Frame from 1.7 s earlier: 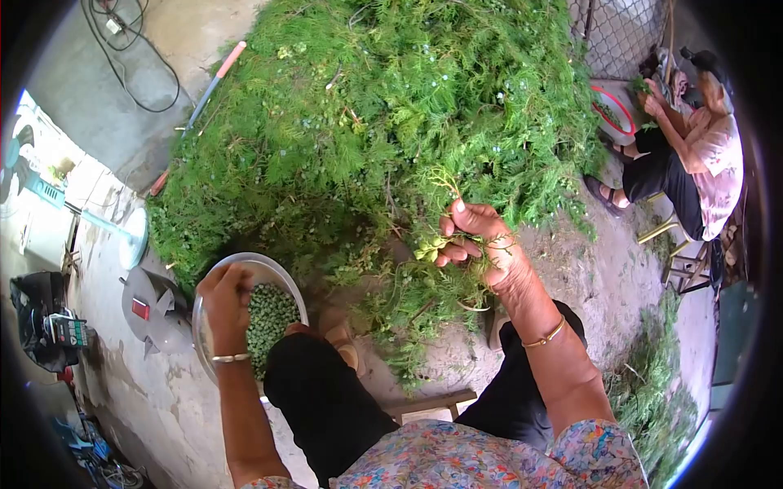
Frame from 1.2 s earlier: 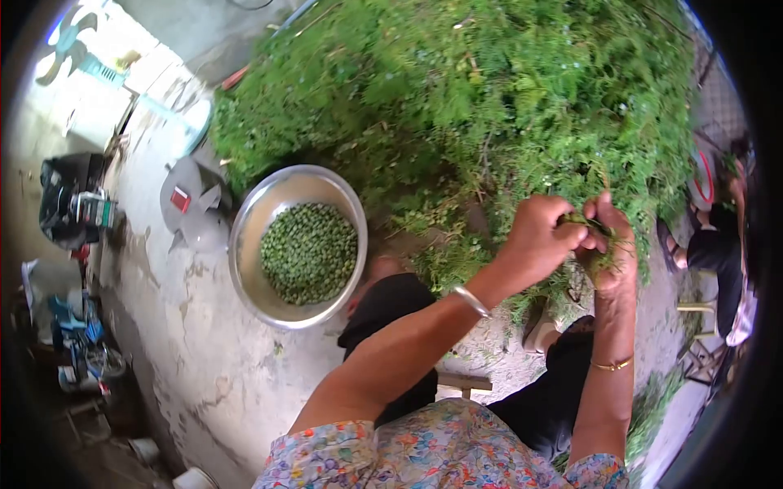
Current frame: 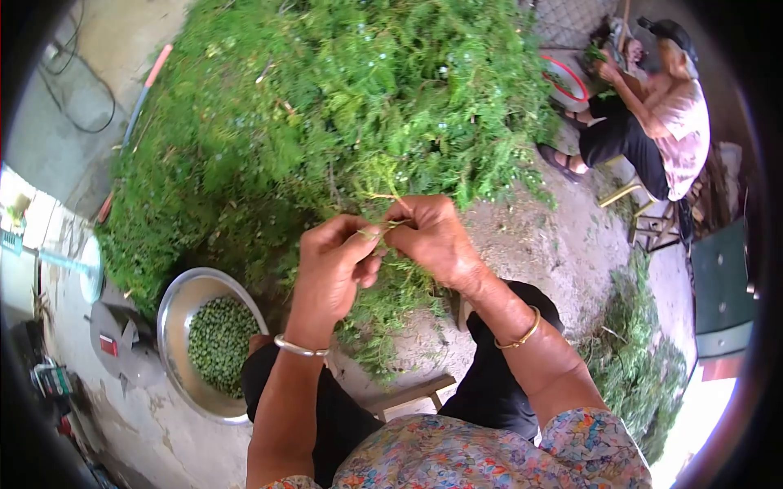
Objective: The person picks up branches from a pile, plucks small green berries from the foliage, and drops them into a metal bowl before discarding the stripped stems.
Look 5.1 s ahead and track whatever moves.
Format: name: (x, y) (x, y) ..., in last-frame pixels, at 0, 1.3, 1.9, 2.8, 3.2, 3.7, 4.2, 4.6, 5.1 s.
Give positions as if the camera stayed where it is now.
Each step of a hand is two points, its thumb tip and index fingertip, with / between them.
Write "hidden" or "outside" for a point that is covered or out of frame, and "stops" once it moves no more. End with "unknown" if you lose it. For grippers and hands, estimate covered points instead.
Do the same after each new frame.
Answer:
cypress branch with thick woody stem: (404, 222) (437, 202) (438, 210) (429, 217) (402, 232) (403, 255) (426, 245) (467, 234) (475, 222)
left hand: (372, 229)/(372, 231) (376, 233)/(380, 231) (383, 219)/(388, 218) (398, 253)/(400, 261) (367, 238)/(364, 230) (356, 243)/(358, 237) (224, 217)/(230, 211) (167, 323)/(153, 312) (313, 308)/(297, 288)
right hand: (382, 234)/(385, 234) (417, 186)/(425, 204) (413, 210)/(421, 221) (408, 216)/(410, 226) (384, 235)/(398, 212) (387, 284)/(381, 272) (464, 195)/(460, 210) (507, 162)/(502, 178) (503, 194)/(494, 192)

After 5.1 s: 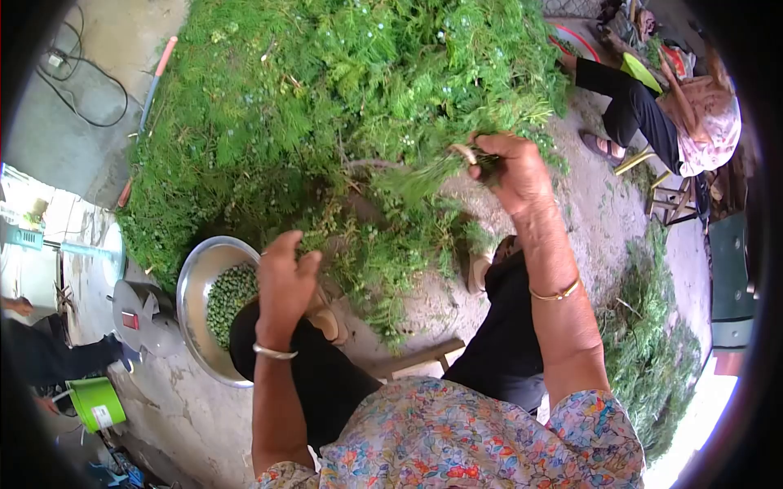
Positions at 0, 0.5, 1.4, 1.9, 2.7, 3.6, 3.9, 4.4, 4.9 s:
thin forked cypress branch: hidden hidden (425, 186) (420, 160) (383, 159) (410, 160) (416, 159) (411, 160) (451, 132)
handful of green berries: hidden hidden hidden hidden hidden hidden (346, 162) (344, 171) (342, 179)
left hand: (309, 255)/(295, 236) (410, 325)/(406, 311) (412, 180)/(412, 162) (450, 245)/(457, 220) (340, 156)/(337, 135) (378, 161)/(369, 140) (373, 157)/(360, 141) (318, 130)/(326, 133) (353, 150)/(358, 147)
right hand: (484, 137)/(476, 136) (688, 326)/(691, 323) (467, 175)/(463, 187) (426, 132)/(420, 153) (398, 164)/(403, 177) (417, 166)/(428, 179) (420, 171)/(434, 177) (427, 167)/(431, 174) (464, 124)/(472, 137)

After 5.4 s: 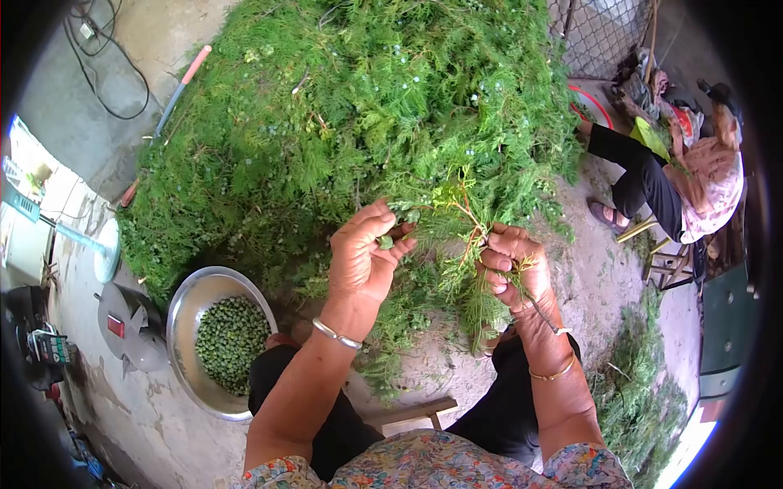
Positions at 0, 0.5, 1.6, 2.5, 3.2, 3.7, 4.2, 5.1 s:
thin forked cypress branch: (480, 232) (465, 242) (496, 217) (483, 228) (489, 226) (470, 235) (470, 240) (496, 243)
handful of green berries: (385, 242) hidden (278, 202) hidden hidden hidden hidden hidden
left hand: (384, 215)/(390, 206) (398, 218)/(387, 197) (261, 200)/(284, 180) (196, 322)/(180, 309) (443, 279)/(447, 248) (442, 276)/(440, 272) (432, 276)/(420, 279) (438, 248)/(452, 271)
right hand: (493, 235)/(504, 241) (480, 243)/(478, 250) (511, 220)/(504, 228) (497, 214)/(490, 229) (501, 213)/(495, 225) (482, 222)/(473, 239) (485, 221)/(476, 239) (508, 220)/(509, 237)

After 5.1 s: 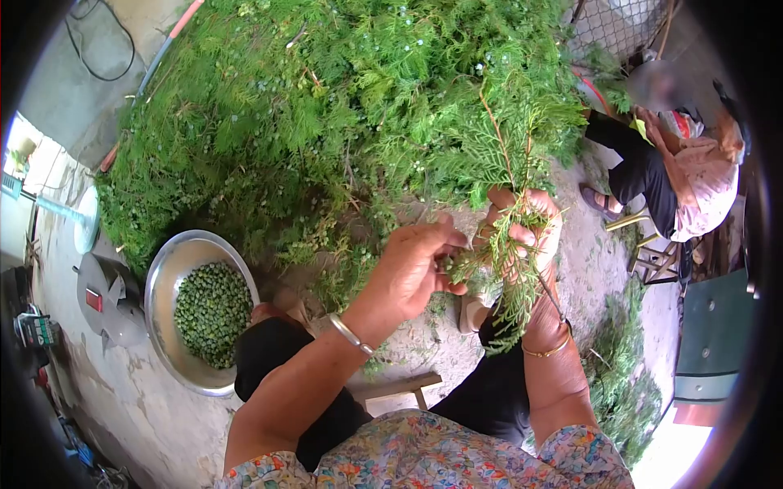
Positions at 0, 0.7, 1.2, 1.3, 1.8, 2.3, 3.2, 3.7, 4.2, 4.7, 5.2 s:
thin forked cypress branch: (511, 214) (521, 200) (512, 197) (545, 189) (473, 178) (434, 212) (593, 224) hidden hidden hidden hidden
flat leafy cypress sprig: hidden hidden hidden hidden hidden hidden hidden hidden hidden (373, 331) (403, 285)
handful of green berries: hidden hidden hidden (478, 316) (370, 215) (346, 210) (306, 202) (214, 240) hidden hidden hidden
left hand: (448, 214)/(461, 241) (468, 260)/(466, 260) (480, 299)/(475, 300) (484, 323)/(483, 323) (374, 184)/(388, 197) (396, 195)/(392, 193) (291, 164)/(322, 178) (217, 215)/(224, 218) (201, 265)/(191, 267) (375, 365)/(376, 358) (405, 304)/(397, 311)
right hand: (526, 190)/(525, 209) (538, 175)/(528, 188) (533, 170)/(526, 178) (550, 172)/(544, 175) (483, 193)/(491, 214) (445, 236)/(456, 239) (593, 247)/(595, 247) (645, 365)/(659, 356) (540, 252)/(549, 234) (489, 249)/(499, 235) (478, 244)/(488, 242)

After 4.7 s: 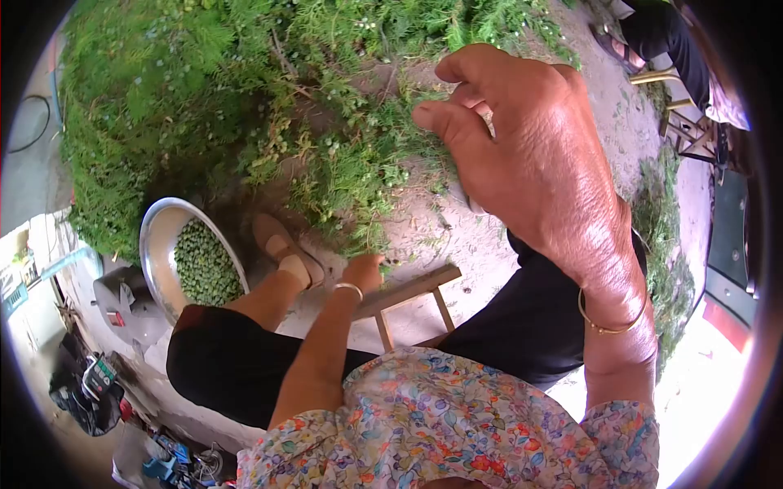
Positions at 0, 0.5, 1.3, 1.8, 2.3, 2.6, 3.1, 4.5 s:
flat leafy cypress sprig: (367, 232) (363, 184) (290, 60) (290, 26) (325, 22) (353, 3) outside outside
left hand: (378, 273)/(379, 263) (371, 209)/(364, 220) (313, 190)/(313, 160) (301, 129)/(233, 100) (301, 108)/(281, 93) (254, 95)/(269, 79) (286, 115)/(256, 105) (300, 130)/(302, 108)
right hand: (449, 115)/(466, 84) (424, 109)/(448, 99) (296, 81)/(313, 99) (282, 44)/(282, 60) (313, 45)/(316, 65) (357, 3)/(356, 23) outside/(364, 8) outside/(282, 11)

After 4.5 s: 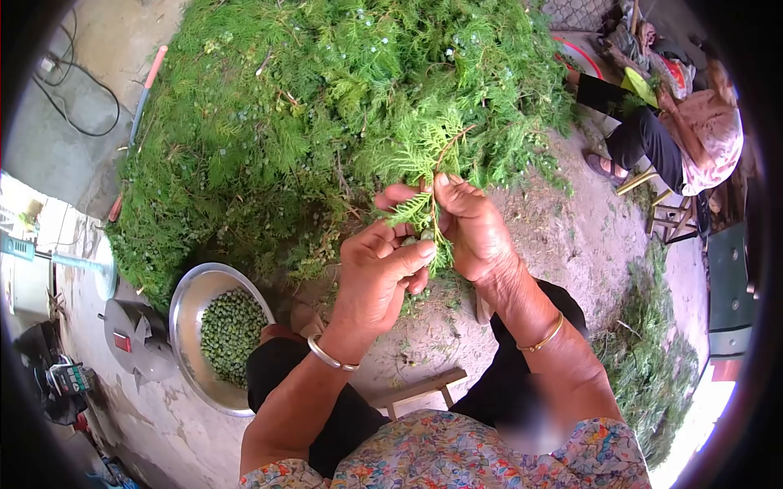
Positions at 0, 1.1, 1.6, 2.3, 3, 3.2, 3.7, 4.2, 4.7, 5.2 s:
flat leafy cypress sprig: (431, 183) (424, 194) (512, 196) (505, 195) (493, 215) (494, 211) (475, 205) (426, 209) (455, 186) (447, 195)
cypress branch with pale berries: hidden hidden hidden (377, 310) (377, 310) (409, 257) (446, 255) (407, 204) (381, 204) (381, 214)
left hand: (427, 244)/(425, 235) (415, 226)/(414, 221) (349, 221)/(375, 223) (199, 328)/(184, 305) (375, 321)/(367, 304) (378, 322)/(367, 304) (356, 270)/(351, 259) (393, 265)/(387, 240) (356, 238)/(350, 225) (352, 228)/(336, 208)
right hand: (445, 168)/(420, 189) (422, 191)/(419, 199) (511, 154)/(504, 184) (499, 152)/(499, 192) (478, 174)/(489, 207) (479, 176)/(489, 206) (469, 188)/(458, 194) (399, 223)/(400, 216) (420, 212)/(414, 199) (424, 219)/(420, 211)

